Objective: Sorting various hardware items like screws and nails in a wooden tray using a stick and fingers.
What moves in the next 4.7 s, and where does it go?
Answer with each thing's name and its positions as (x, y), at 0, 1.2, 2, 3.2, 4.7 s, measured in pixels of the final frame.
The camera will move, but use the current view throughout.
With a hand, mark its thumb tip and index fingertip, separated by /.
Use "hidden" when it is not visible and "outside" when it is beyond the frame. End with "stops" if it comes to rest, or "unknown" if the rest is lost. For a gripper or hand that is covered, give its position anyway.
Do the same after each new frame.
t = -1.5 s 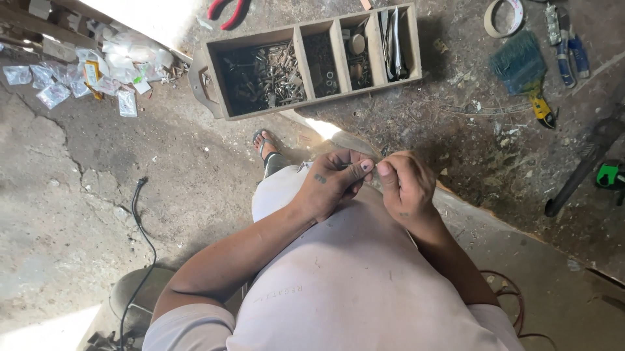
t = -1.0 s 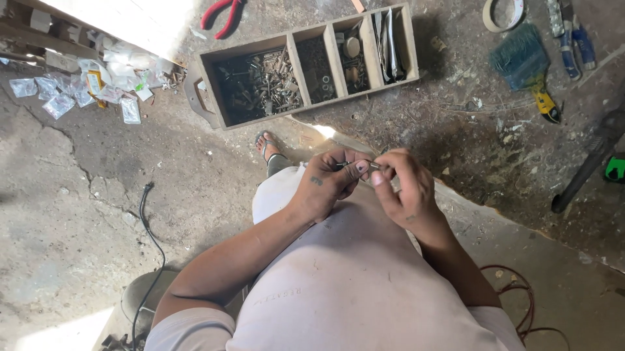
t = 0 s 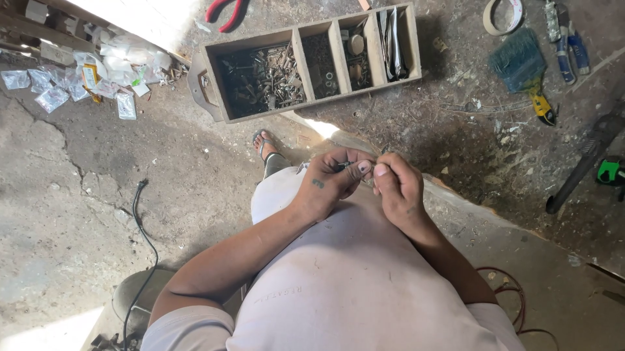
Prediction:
wooden stick: (365, 4) (365, 4) outside (277, 126) (286, 117)
thin metal bolt: (350, 165) (298, 134) (206, 78) hidden hidden
small metal sleeve nut: (376, 164) (329, 153) hidden hidden hidden
left hand: (368, 162)/(372, 164) (293, 131)/(304, 140) (196, 77)/(183, 104) (199, 75)/(221, 94) (199, 79)/(216, 95)
right hand: (384, 164)/(375, 176) (326, 154)/(332, 152) outside (257, 102)/(253, 93) (259, 90)/(255, 88)

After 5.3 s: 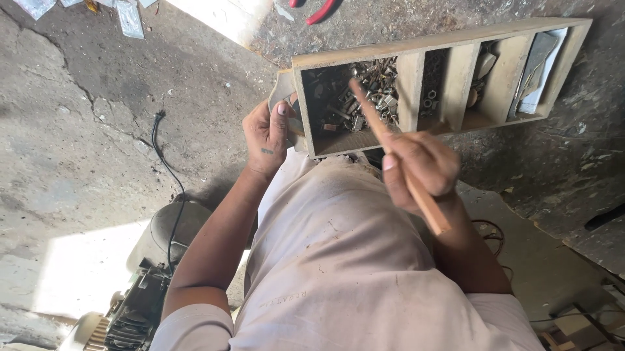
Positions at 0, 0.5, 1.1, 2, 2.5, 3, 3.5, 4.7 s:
wooden stick: (398, 158) (389, 157) (397, 152) (453, 150) (435, 153) (468, 153) (451, 141) (425, 188)
right hand: (391, 158)/(385, 148) (382, 161)/(379, 153) (382, 151)/(375, 147) (431, 142)/(421, 133) (416, 134)/(405, 136) (450, 134)/(435, 134) (438, 130)/(423, 122) (421, 178)/(411, 174)

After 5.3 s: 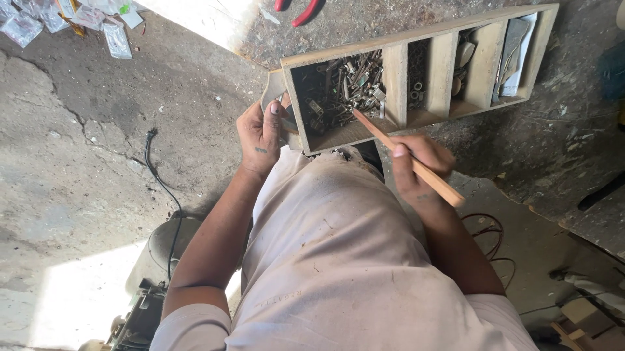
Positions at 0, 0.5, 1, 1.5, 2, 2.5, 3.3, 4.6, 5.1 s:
wooden stick: (406, 157) (421, 154) (412, 167) (382, 179) (390, 160) (382, 160) (399, 135) (422, 159) (467, 161)
left hand: (270, 105)/(285, 119) (269, 104)/(285, 118) (270, 104)/(286, 119) (269, 107)/(286, 119) (268, 106)/(285, 118) (269, 106)/(285, 119) (270, 106)/(286, 118) (273, 109)/(288, 121) (362, 121)/(364, 122)
right hand: (403, 144)/(392, 141) (414, 139)/(402, 138) (404, 153)/(394, 152) (372, 173)/(365, 168) (378, 151)/(367, 153) (371, 150)/(361, 151) (394, 136)/(392, 122) (416, 146)/(409, 145) (466, 148)/(454, 142)

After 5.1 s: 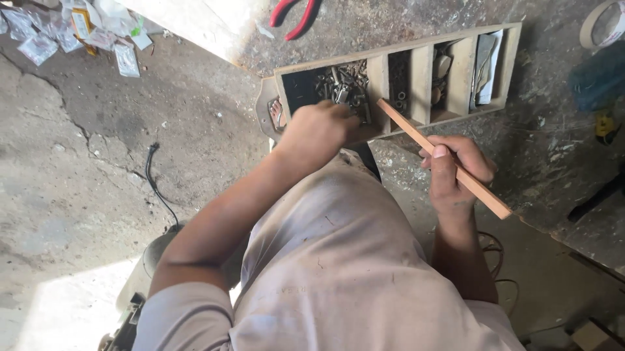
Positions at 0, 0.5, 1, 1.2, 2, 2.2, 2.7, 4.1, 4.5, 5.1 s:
wooden stick: (443, 158) (484, 177) (425, 170) (407, 165) (368, 197) (406, 187) (377, 145) (398, 126) (361, 152) (370, 137)
small shiny metal fitting: hidden hidden (392, 145) (390, 163) hidden hidden hidden hidden hidden hidden
left hand: (348, 125)/(350, 125) (358, 117)/(356, 119) (391, 142)/(386, 143) (384, 159)/(380, 159) (328, 176)/(331, 180) (254, 154)/(267, 163) (234, 110)/(246, 131) (251, 91)/(266, 115) stops
right hand: (442, 146)/(431, 141) (488, 169)/(477, 160) (420, 170)/(419, 153) (391, 169)/(402, 153) (359, 196)/(356, 187) (392, 182)/(390, 174) (367, 146)/(373, 136) (388, 127)/(393, 114) (353, 162)/(353, 145) (360, 143)/(364, 128)

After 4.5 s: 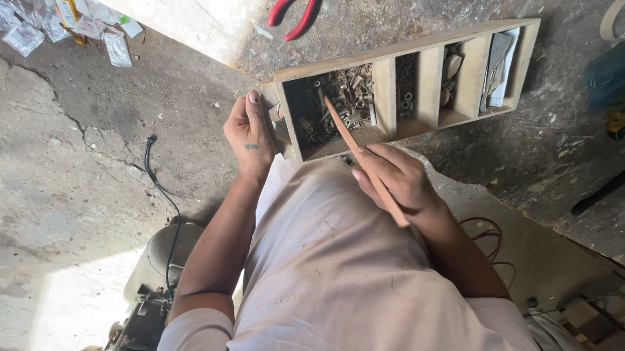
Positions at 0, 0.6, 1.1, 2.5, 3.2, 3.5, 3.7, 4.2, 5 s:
wooden stick: (365, 161) (376, 145) (399, 155) (401, 190) (428, 147) (440, 129) (433, 129) (439, 117) (410, 145)
left hand: (252, 93)/(267, 118) (252, 94)/(269, 117) (252, 94)/(269, 118) (250, 94)/(267, 116) (250, 93)/(267, 116) (249, 92)/(266, 113) (248, 94)/(257, 107) (327, 170)/(336, 148) (339, 164)/(344, 157)
right hand: (358, 170)/(357, 153) (365, 151)/(369, 135) (384, 149)/(389, 140) (388, 175)/(388, 175) (412, 128)/(410, 140) (428, 106)/(420, 116) (412, 114)/(413, 119) (414, 105)/(417, 105) (396, 133)/(396, 129)

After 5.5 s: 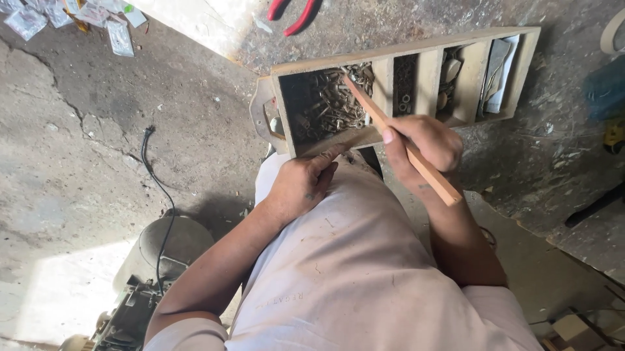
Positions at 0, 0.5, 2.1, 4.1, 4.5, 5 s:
wooden compartment tray of hardware: (394, 90) (394, 92) (384, 85) (373, 103) stops
wooden stick: (400, 139) (411, 147) (365, 166) (378, 122) (378, 125) (386, 133)
left hand: (331, 166)/(338, 152) (332, 166)/(340, 150) (249, 72)/(265, 106) (239, 90)/(233, 111) stops
right hand: (389, 128)/(386, 128) (397, 140)/(396, 134) (351, 171)/(340, 159) (362, 125)/(359, 125) (364, 129)/(361, 124) (371, 133)/(369, 130)

